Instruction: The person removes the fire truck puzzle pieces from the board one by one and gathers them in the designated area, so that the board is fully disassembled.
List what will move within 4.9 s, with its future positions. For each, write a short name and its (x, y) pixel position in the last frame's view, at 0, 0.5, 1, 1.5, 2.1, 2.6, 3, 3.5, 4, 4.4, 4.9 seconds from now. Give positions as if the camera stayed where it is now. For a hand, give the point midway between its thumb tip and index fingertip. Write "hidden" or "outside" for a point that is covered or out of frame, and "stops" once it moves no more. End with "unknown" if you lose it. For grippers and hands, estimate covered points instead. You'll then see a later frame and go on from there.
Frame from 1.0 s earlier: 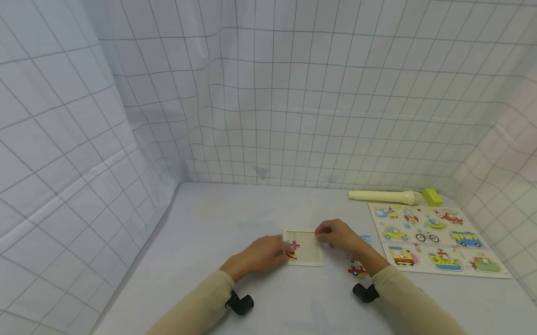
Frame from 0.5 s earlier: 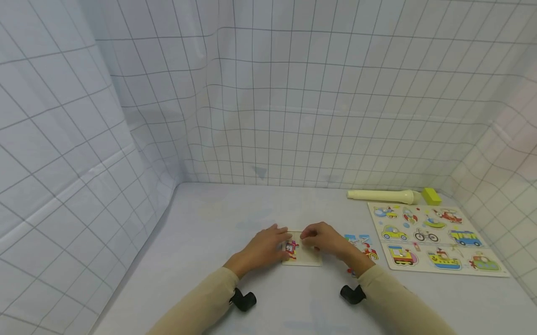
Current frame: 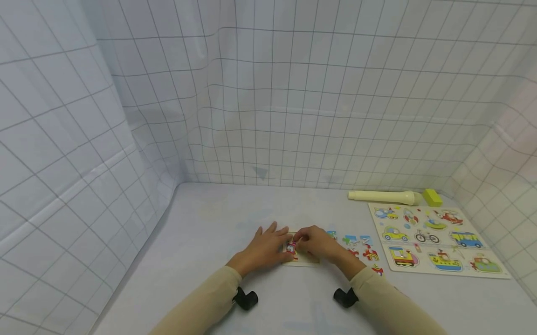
pink and white patterned puzzle piece: (293, 246) (293, 245) (294, 245) (332, 242) (336, 247) stops
red and cream corner puzzle piece: (293, 257) (293, 257) (293, 257) (293, 257) (293, 257) (293, 257) (293, 257) (290, 256) (291, 255) (299, 251) (332, 253)
right hand: (286, 244) (285, 245) (289, 241) (325, 237) (329, 243) (314, 240) (291, 249) (287, 254) (285, 252) (292, 248) (325, 248)

